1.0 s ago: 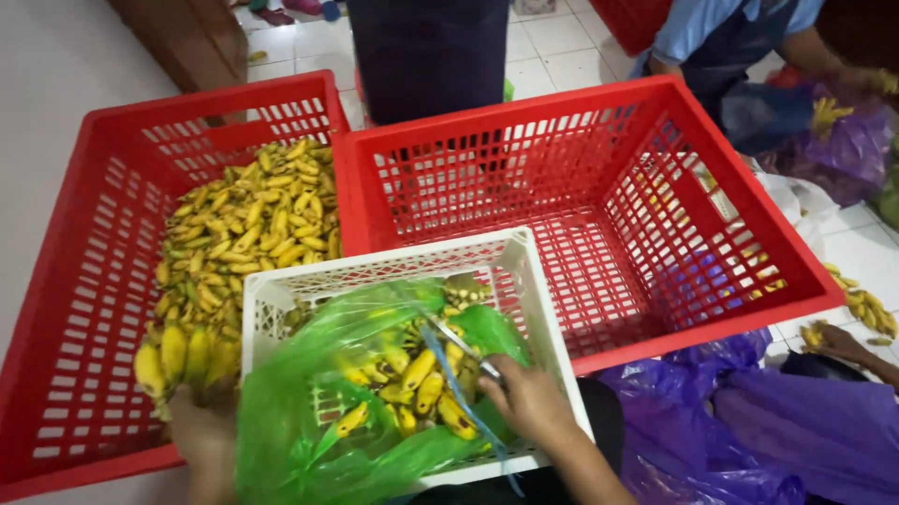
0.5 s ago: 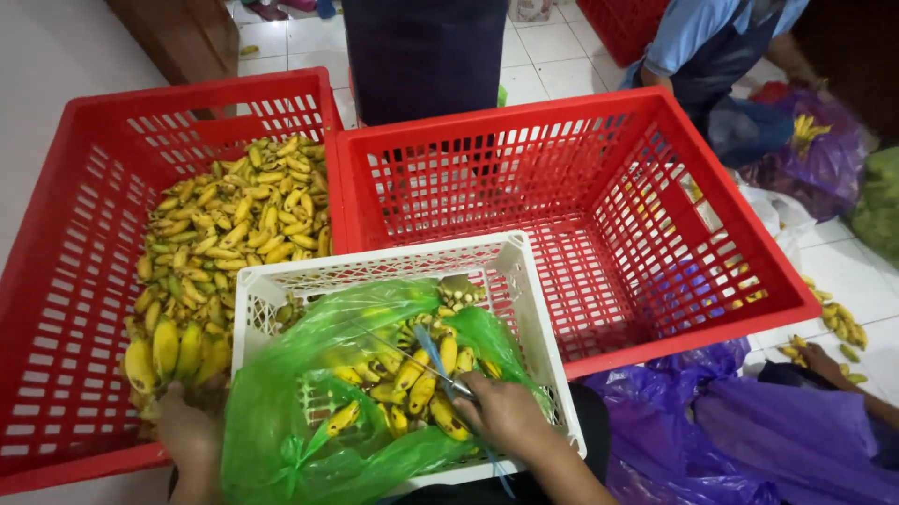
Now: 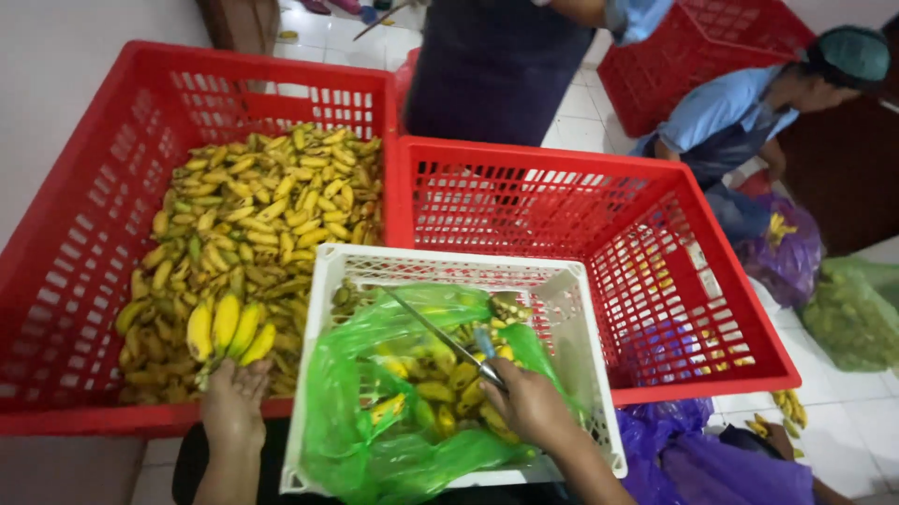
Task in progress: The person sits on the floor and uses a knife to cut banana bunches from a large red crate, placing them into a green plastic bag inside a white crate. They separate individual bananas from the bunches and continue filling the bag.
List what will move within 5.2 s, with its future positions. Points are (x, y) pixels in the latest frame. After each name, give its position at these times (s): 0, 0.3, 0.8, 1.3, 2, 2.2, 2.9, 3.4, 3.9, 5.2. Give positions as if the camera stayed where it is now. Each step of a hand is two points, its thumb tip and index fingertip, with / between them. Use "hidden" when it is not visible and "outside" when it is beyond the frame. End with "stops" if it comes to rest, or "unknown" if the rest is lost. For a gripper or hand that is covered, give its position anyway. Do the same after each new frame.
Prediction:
large knife with dark handle: (447, 339) (308, 330) (192, 334) (194, 332) (202, 333) (178, 301) (191, 298) (198, 328) (190, 313) (172, 396)
small yellow banana bunch with stem: (228, 334) (229, 310) (234, 309) (232, 307) (236, 312) (234, 314) (222, 321) (225, 316) (214, 387) (170, 418)
left hand: (225, 364)/(241, 360) (230, 345)/(237, 341) (231, 346)/(213, 338) (229, 346)/(214, 336) (229, 348)/(218, 339) (229, 350)/(215, 340) (214, 349)/(213, 341) (210, 341)/(199, 338) (234, 387)/(220, 389) (172, 416)/(199, 417)
right hand: (485, 390)/(490, 369) (373, 366)/(371, 340) (264, 366)/(266, 341) (261, 363)/(273, 345) (263, 355)/(275, 336) (252, 354)/(262, 326) (257, 350)/(266, 327) (253, 358)/(264, 336) (255, 358)/(263, 334) (240, 398)/(257, 383)

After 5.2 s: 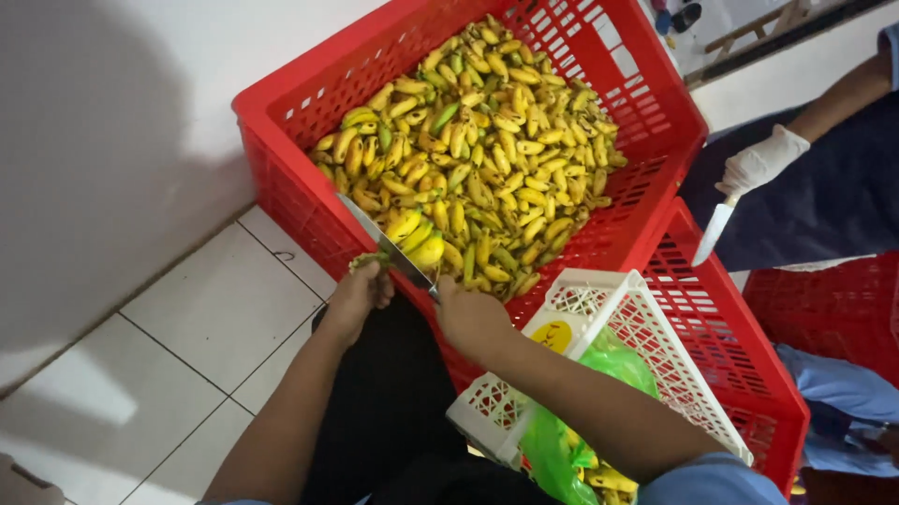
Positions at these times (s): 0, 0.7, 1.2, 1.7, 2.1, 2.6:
large knife with dark handle: (391, 248) (373, 214) (705, 296) (719, 469) (735, 490) (630, 438)
small yellow banana bunch with stem: (371, 261) (377, 262) (373, 291) (595, 421) hidden hidden
left hand: (376, 261)/(387, 279) (385, 270)/(391, 285) (382, 304)/(389, 299) (586, 450)/(589, 411) (565, 444)/(571, 422) (606, 500)/(605, 444)
right hand: (437, 302)/(450, 298) (415, 276)/(430, 273) (665, 372)/(681, 371) (669, 503)/outside outside (599, 501)/(620, 489)

